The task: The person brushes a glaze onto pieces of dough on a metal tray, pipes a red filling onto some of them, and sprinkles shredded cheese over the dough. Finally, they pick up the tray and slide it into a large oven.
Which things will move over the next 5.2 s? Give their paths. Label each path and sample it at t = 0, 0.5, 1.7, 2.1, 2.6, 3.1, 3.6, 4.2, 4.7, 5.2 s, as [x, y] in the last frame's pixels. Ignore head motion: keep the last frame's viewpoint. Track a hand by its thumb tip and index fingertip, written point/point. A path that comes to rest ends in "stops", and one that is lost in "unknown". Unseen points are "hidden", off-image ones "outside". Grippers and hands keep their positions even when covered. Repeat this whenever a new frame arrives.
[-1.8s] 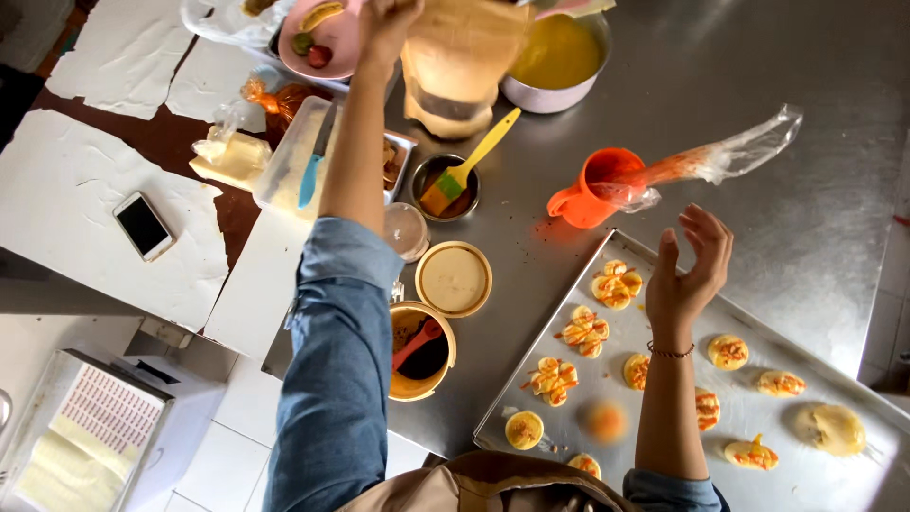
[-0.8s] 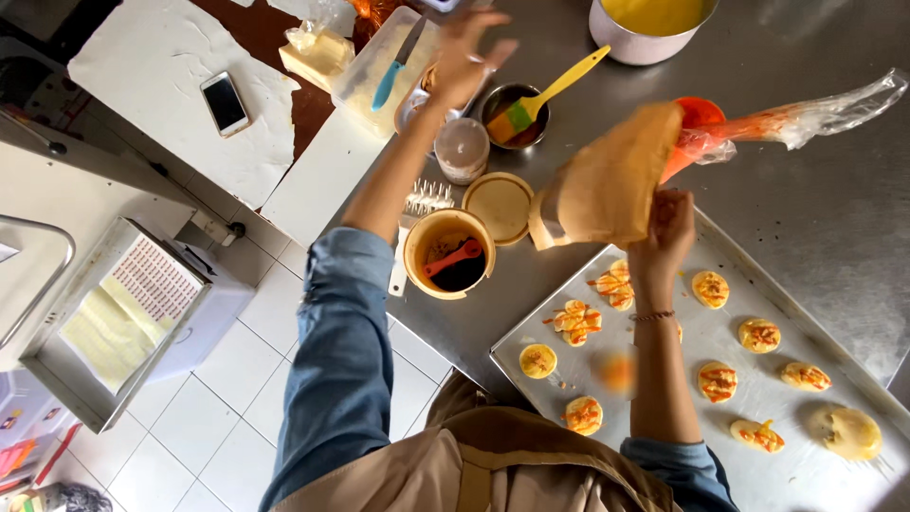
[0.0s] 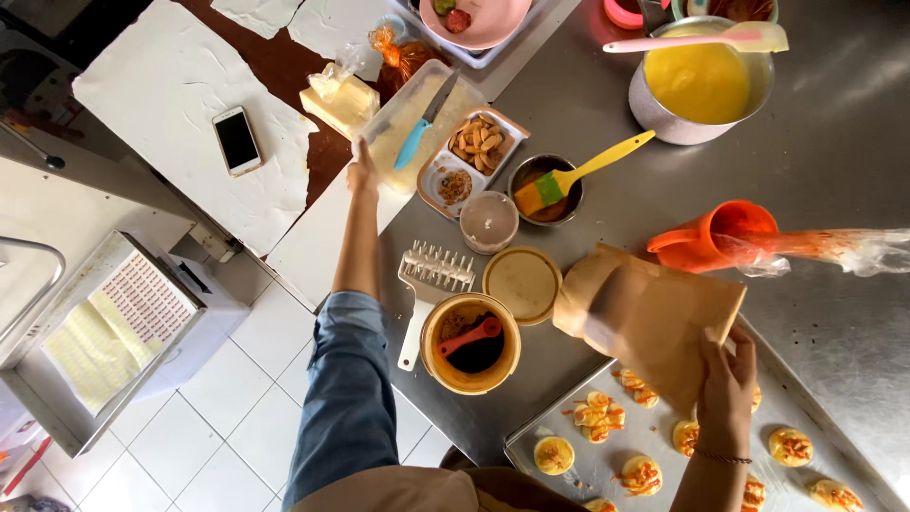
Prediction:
brown paper pouch: [648, 316] [647, 252] [627, 247] stops
clear lidded box of shredded cheese: [415, 128] [425, 114] [387, 145] [389, 159] [313, 195] [418, 446] [472, 392] [496, 384] [503, 416] [491, 403]
knife with blue handle: [425, 121] [425, 121] [384, 132] [336, 155] [356, 152] [376, 150] stops
left hand: [363, 132]/[361, 162] [377, 115]/[377, 131] [332, 139]/[345, 140] [325, 161]/[345, 173] [218, 220]/[239, 202] [328, 445]/[349, 426] [395, 395]/[409, 376] [437, 387]/[406, 369] [464, 389]/[441, 364] [470, 373]/[473, 357]
right hand: [715, 331]/[724, 321] [673, 238]/[706, 197] [715, 285]/[745, 264] [734, 307]/[761, 290] [589, 388]/[599, 364] [497, 446]/[497, 411] [506, 499]/[520, 448] [552, 421]/[563, 386] [516, 424]/[553, 378] [617, 504]/[655, 471]

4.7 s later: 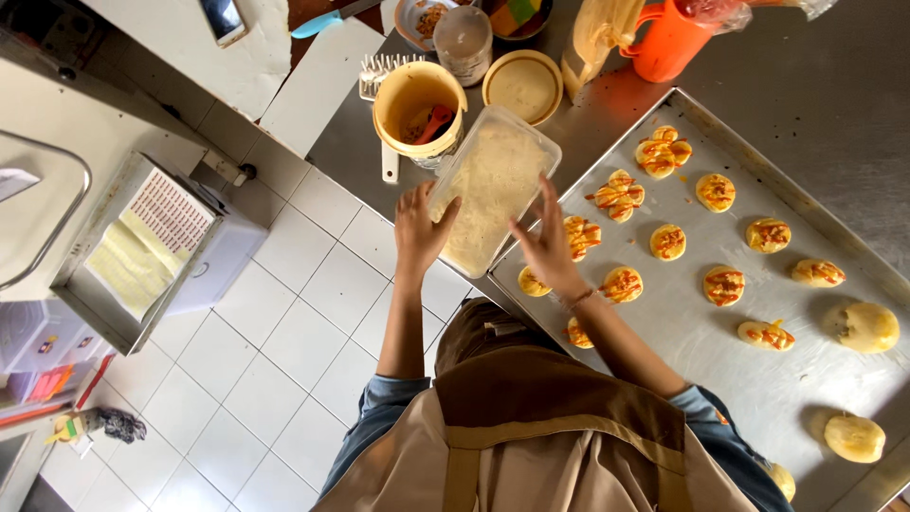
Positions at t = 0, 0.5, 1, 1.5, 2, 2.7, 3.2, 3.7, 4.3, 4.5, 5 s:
pinch of shredded cheese: hidden hidden hidden [471, 164] [646, 110] [713, 160] [703, 156] [726, 162] [740, 177] [752, 179] [762, 193]
left hand: [458, 197]/[434, 181] [463, 186]/[463, 171] [492, 198]/[486, 169] [482, 167]/[480, 162] [664, 95]/[658, 81] [709, 150]/[704, 147] [707, 142]/[704, 137] [725, 150]/[721, 146] [743, 168]/[741, 164] [757, 167]/[755, 163] [768, 183]/[766, 180]
right hand: [510, 218]/[542, 175] [609, 257]/[643, 222] [720, 259]/[737, 233] [730, 258]/[737, 236] [722, 163]/[729, 126] [736, 161]/[735, 157] [715, 166]/[719, 158] [762, 159]/[757, 153] [795, 204]/[798, 204] [771, 216]/[778, 212] [829, 197]/[816, 192]

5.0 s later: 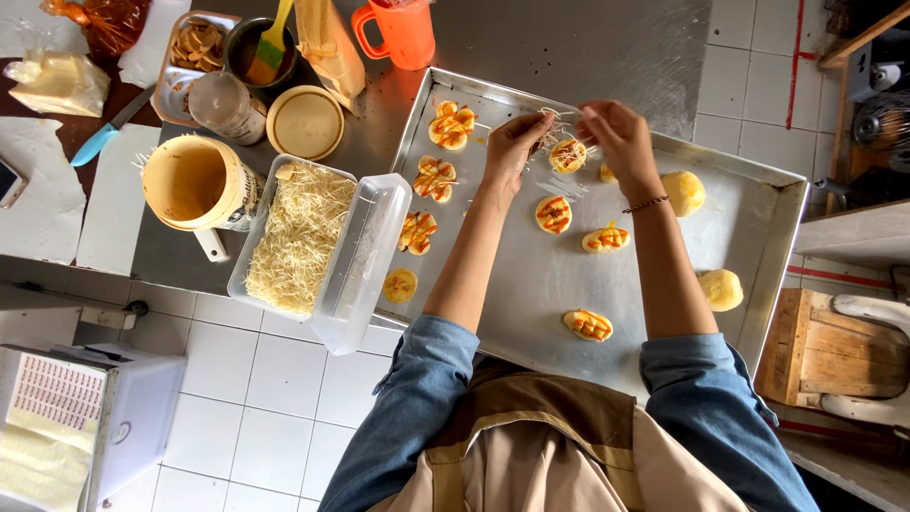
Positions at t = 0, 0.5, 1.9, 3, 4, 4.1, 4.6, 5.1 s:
pinch of shredded cheese: [549, 131] [541, 154] [503, 184] [558, 209] hidden hidden hidden hidden
left hand: [549, 121]/[549, 118] [536, 145]/[537, 140] [502, 186]/[501, 162] [563, 209]/[572, 182] [445, 261]/[449, 238] [423, 265]/[425, 247] [310, 239]/[288, 225] [275, 218]/[269, 209]
right hand: [591, 112]/[583, 111] [551, 143]/[553, 139] [524, 189]/[524, 179] [620, 201]/[610, 179] [537, 186]/[533, 176] [526, 186]/[522, 177] [497, 186]/[494, 178] [512, 193]/[507, 182]

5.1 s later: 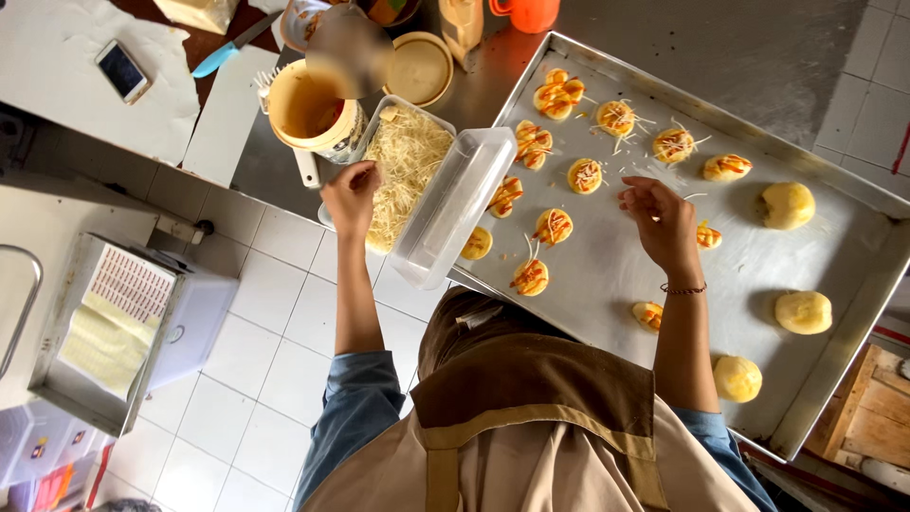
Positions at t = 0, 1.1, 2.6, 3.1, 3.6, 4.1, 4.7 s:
left hand: [380, 171]/[377, 161] [535, 239]/[534, 230] [480, 245]/[480, 232] [467, 259]/[468, 248] [644, 243]/[649, 235] [721, 245]/[721, 240] [729, 277]/[746, 238]
right hand: [628, 195]/[625, 183] [578, 235]/[577, 225] [550, 272]/[550, 261] [562, 264]/[559, 252] [681, 251]/[679, 238] [825, 295]/[826, 284] [837, 305]/[842, 293]

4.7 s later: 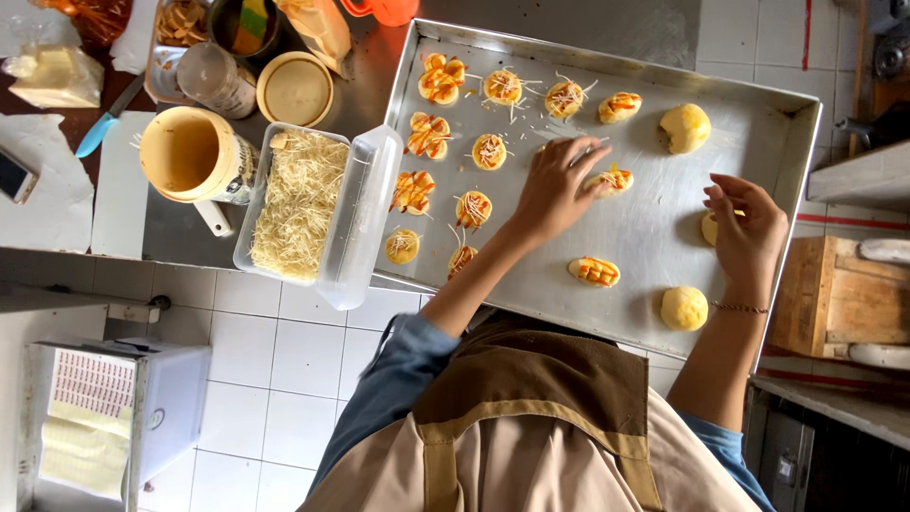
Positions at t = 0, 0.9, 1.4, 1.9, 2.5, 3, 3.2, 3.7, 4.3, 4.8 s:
left hand: [604, 189]/[604, 147] [290, 209]/[283, 207] [490, 138]/[487, 128] [628, 106]/[635, 99] [630, 106]/[629, 96] [644, 72]/[628, 80] [629, 46]/[626, 53] [600, 83]/[605, 76] [581, 94]/[583, 87] [553, 145]/[555, 129]
right hand: [711, 188]/[714, 177] [653, 163]/[650, 154] [626, 150]/[618, 133] [637, 114]/[640, 106] [653, 119]/[658, 112] [686, 145]/[687, 139] [662, 97]/[663, 93] [626, 85]/[634, 80] [590, 244]/[594, 238] [604, 233]/[603, 223]

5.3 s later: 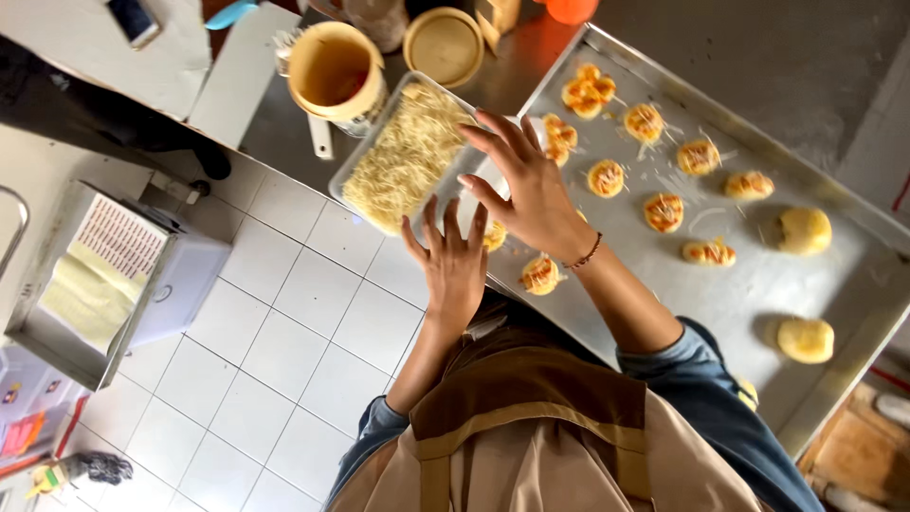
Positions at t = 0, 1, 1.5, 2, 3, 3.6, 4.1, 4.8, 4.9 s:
clear lidded box of shredded cheese: [404, 154] [429, 172] stops
left hand: [485, 245]/[478, 197] [388, 166]/[371, 151] [302, 121]/[311, 136] [304, 127]/[310, 136] [506, 184]/[470, 151] [523, 188]/[490, 147] [535, 196]/[509, 151] [551, 209]/[533, 162] [559, 216]/[545, 170]
right hand: [476, 183]/[477, 139] [361, 126]/[360, 126] [361, 138]/[364, 133] [350, 137]/[353, 131] [846, 252]/[848, 259] [843, 310]/[854, 313] [820, 360]/[832, 364] [781, 424]/[790, 419] [782, 424]/[787, 417]

